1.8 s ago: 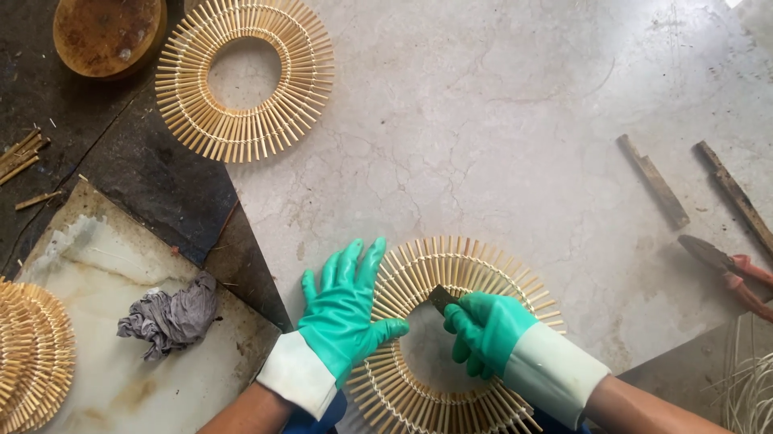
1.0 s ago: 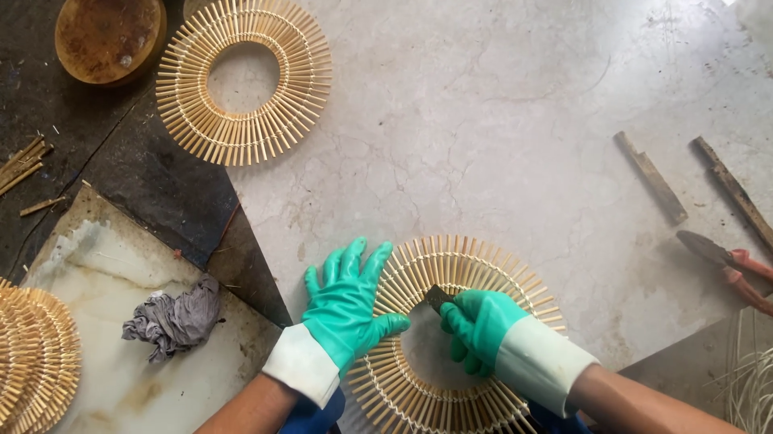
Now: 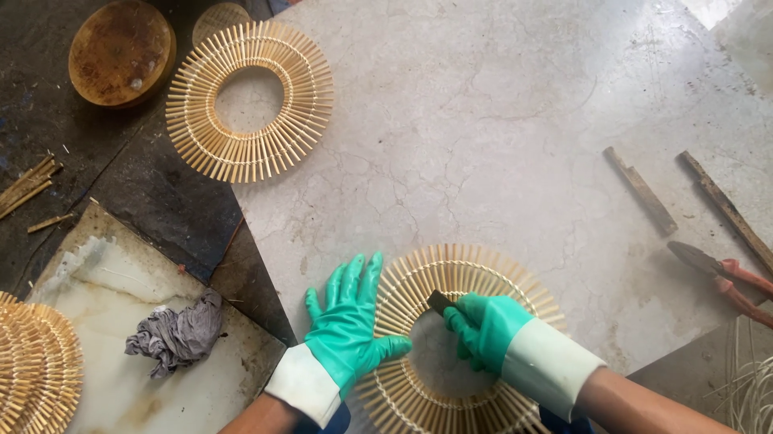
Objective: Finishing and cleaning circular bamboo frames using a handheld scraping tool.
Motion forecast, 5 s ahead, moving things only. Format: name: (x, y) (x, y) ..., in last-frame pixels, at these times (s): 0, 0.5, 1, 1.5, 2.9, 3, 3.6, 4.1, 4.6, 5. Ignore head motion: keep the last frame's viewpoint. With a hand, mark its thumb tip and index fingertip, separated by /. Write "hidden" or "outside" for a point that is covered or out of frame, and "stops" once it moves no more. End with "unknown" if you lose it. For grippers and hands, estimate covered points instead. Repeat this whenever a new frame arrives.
left hand: (409, 350)/(377, 255) (411, 342)/(387, 256) (409, 344)/(389, 256) (411, 344)/(394, 252) (418, 332)/(385, 239) (420, 325)/(397, 238) (414, 337)/(389, 247) (415, 340)/(385, 260) stops
right hand: (449, 314)/(454, 333) (446, 315)/(450, 339) (448, 318)/(451, 341) (451, 315)/(454, 340) (457, 315)/(458, 334) (456, 316)/(458, 335) (449, 324)/(454, 341) (445, 323)/(449, 349) (450, 320)/(454, 342) (445, 321)/(449, 347)

